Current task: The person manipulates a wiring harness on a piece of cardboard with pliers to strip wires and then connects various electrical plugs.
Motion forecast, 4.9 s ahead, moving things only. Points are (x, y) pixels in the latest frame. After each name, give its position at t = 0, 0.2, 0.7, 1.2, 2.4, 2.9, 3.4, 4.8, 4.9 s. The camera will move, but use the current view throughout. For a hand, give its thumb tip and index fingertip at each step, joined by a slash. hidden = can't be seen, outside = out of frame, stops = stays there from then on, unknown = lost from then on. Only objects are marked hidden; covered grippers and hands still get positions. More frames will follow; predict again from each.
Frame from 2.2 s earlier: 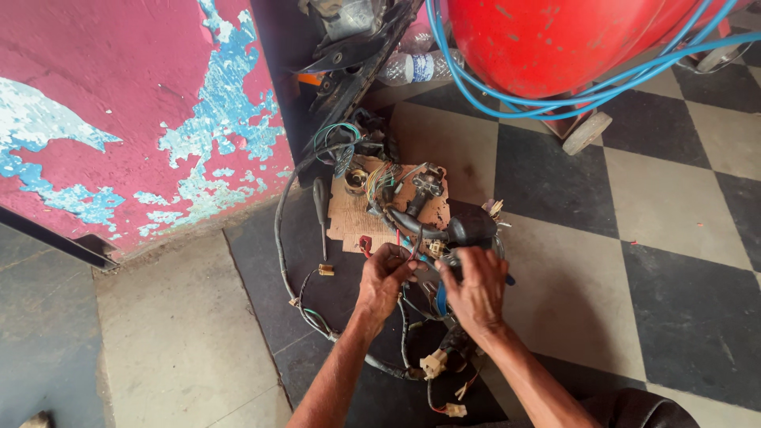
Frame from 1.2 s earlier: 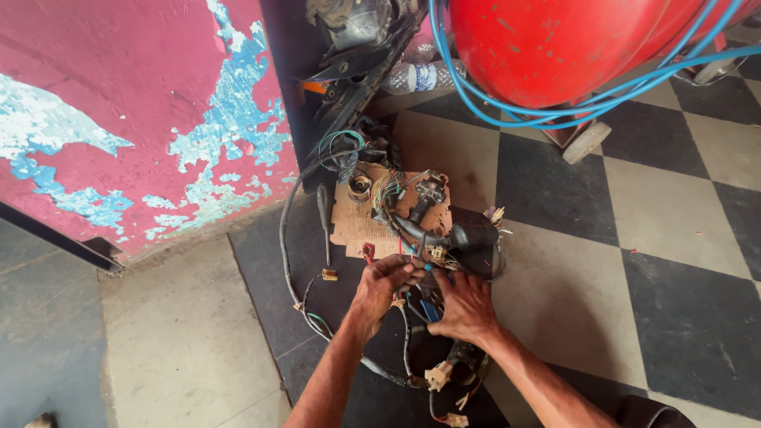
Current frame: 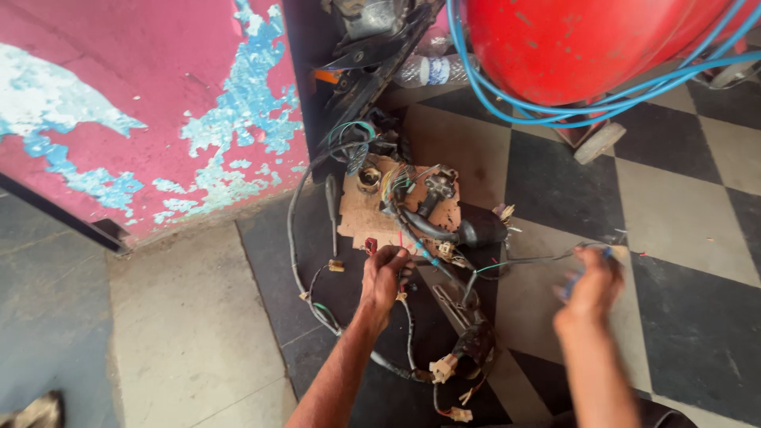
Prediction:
blue-handled pliers: (589, 271) (531, 268) (442, 273) (425, 270) (429, 275) (431, 273) (435, 277) (472, 274) (470, 275)
right hand: (558, 250)/(573, 244) (524, 286)/(538, 264) (432, 294)/(432, 263) (426, 297)/(423, 271) (431, 299)/(430, 256) (430, 300)/(424, 273) (446, 298)/(433, 255) (461, 290)/(462, 275) (457, 292)/(458, 273)

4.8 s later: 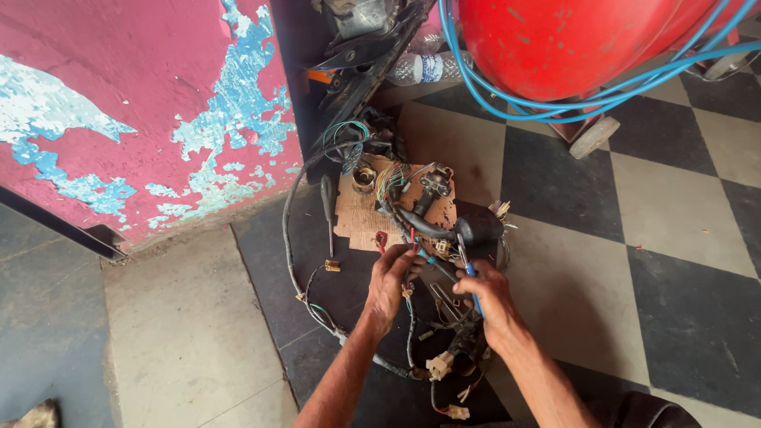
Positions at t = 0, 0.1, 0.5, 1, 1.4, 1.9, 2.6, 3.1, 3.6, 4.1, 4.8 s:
blue-handled pliers: (470, 272) (467, 273) (450, 273) (440, 279) (438, 278) (439, 280) (439, 281) (431, 282) (443, 277) (435, 279) (443, 281)
left hand: (409, 250)/(419, 250) (408, 250)/(413, 246) (415, 256)/(419, 251) (420, 255)/(421, 260) (418, 257)/(420, 256) (420, 259)/(419, 259) (419, 261)/(417, 254) (412, 261)/(411, 254) (412, 254)/(413, 250) (414, 255)/(413, 253) (433, 264)/(420, 263)
right hand: (458, 289)/(460, 274) (454, 290)/(455, 272) (441, 302)/(445, 266) (441, 302)/(445, 261) (439, 302)/(444, 262) (441, 300)/(448, 262) (437, 305)/(443, 268) (429, 306)/(434, 271) (432, 298)/(435, 271) (436, 302)/(440, 262) (450, 299)/(436, 266)

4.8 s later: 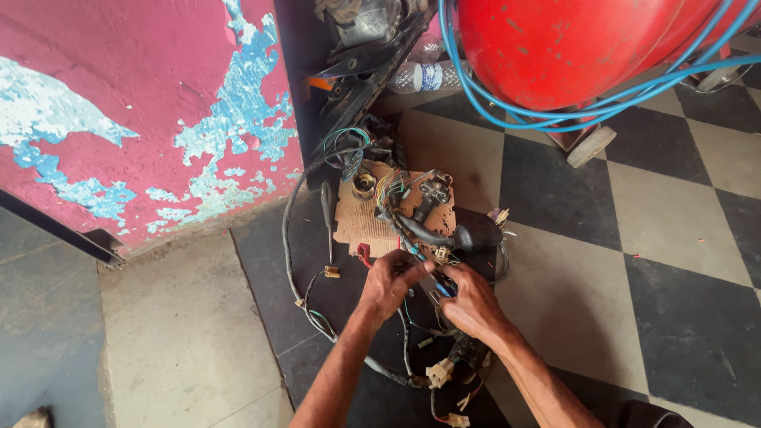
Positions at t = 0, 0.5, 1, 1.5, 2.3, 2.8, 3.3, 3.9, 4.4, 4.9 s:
blue-handled pliers: (441, 284) (445, 279) (453, 282) (460, 285) (471, 280) (480, 289) (496, 293) (515, 293) (542, 305) (542, 305)
left hand: (431, 267)/(418, 266) (433, 274)/(412, 274) (439, 276)/(403, 279) (433, 271)/(427, 269) (431, 274)/(409, 274) (412, 276)/(396, 230) (387, 266)/(390, 268) (383, 270)/(385, 270) (398, 273)/(396, 267) (404, 290)/(399, 280)
right hand: (449, 302)/(434, 269) (443, 301)/(433, 267) (447, 307)/(434, 275) (443, 308)/(435, 283) (440, 290)/(448, 264) (456, 307)/(477, 280) (470, 308)/(490, 277) (481, 293)/(504, 277) (454, 321)/(457, 303) (452, 324)/(455, 325)

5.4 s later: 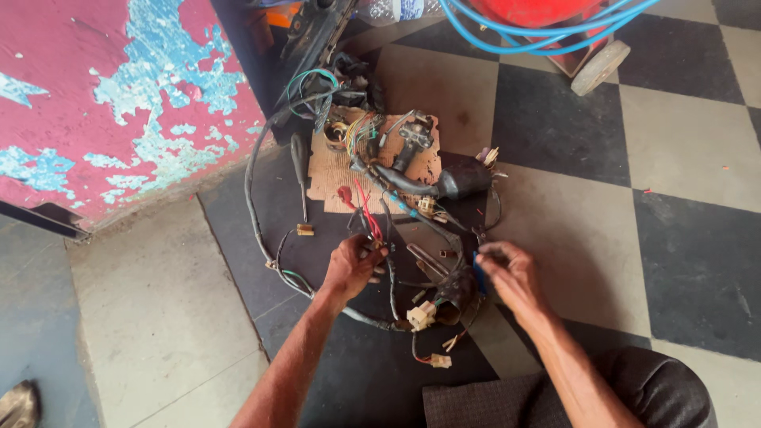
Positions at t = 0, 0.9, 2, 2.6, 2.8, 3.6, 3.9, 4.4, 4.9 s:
wiring harness with plastic connectors: (384, 208) (382, 203) (375, 209) (371, 197) (373, 196) (368, 201) stops
left hand: (385, 249)/(381, 246) (380, 239)/(368, 238) (343, 237)/(341, 229) (389, 247)/(384, 242) (367, 225)/(373, 235) (385, 245)/(386, 242) (386, 247)/(390, 241) (367, 230)/(375, 236) (372, 235)/(378, 241)
right hand: (480, 259)/(480, 252) (483, 243)/(491, 222) (415, 239)/(417, 235) (433, 209)/(430, 206) (440, 206)/(437, 200) (405, 245)/(407, 235) (392, 240)/(391, 234) (403, 247)/(400, 244) (398, 259)/(396, 257)

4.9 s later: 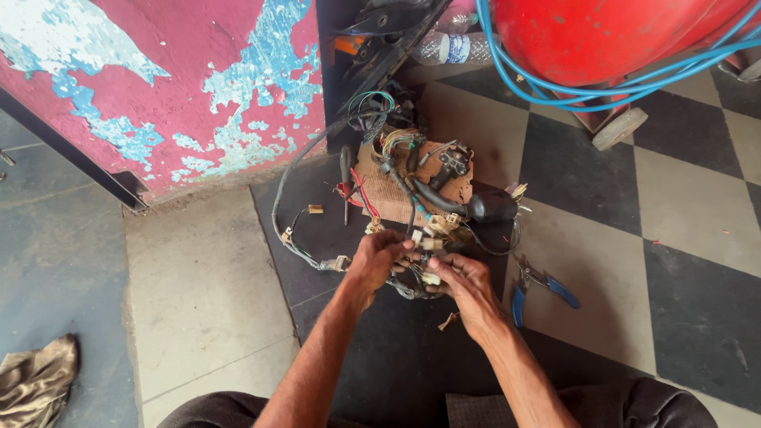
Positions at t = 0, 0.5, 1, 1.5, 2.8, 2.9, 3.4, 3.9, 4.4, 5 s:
left hand: (410, 240)/(413, 247) (416, 251)/(420, 252) (426, 261)/(424, 262) (421, 253)/(422, 251) (423, 258)/(425, 259) (428, 263)/(424, 262) (431, 258)/(428, 256) (431, 254)/(429, 253) (435, 253)/(431, 252) (432, 251)/(422, 244)
right hand: (431, 265)/(428, 264) (426, 244)/(423, 236) (429, 237)/(437, 253) (428, 238)/(420, 231) (441, 262)/(437, 244) (441, 264)/(436, 247) (445, 248)/(437, 252) (451, 245)/(440, 245) (439, 256)/(435, 252) (439, 251)/(435, 233)

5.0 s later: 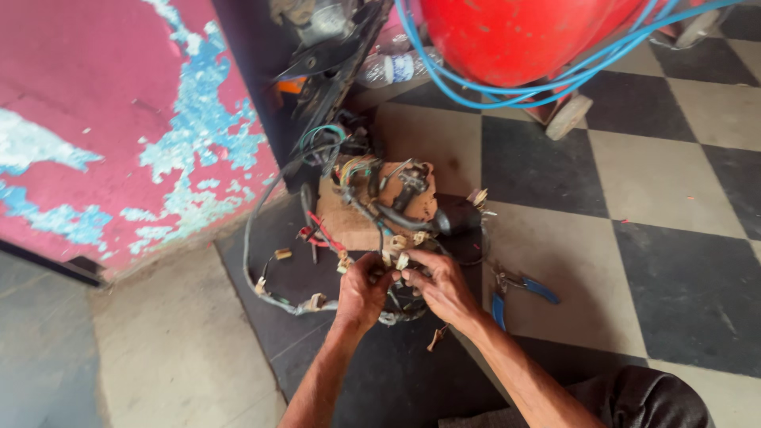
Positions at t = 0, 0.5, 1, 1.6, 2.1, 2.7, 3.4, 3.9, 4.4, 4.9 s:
wiring harness with plastic connectors: (377, 240) (380, 232) (379, 232) (372, 232) (376, 236) (385, 230) (388, 230) (388, 233) (381, 233) (377, 238)
right hand: (402, 273)/(397, 254) (406, 265)/(404, 246) (407, 271)/(410, 246) (464, 328)/(463, 323) (483, 414)/(493, 416) (407, 255)/(403, 248) (400, 255)/(398, 251) (397, 257)/(393, 250) (401, 255)/(396, 252) (404, 267)/(398, 261)

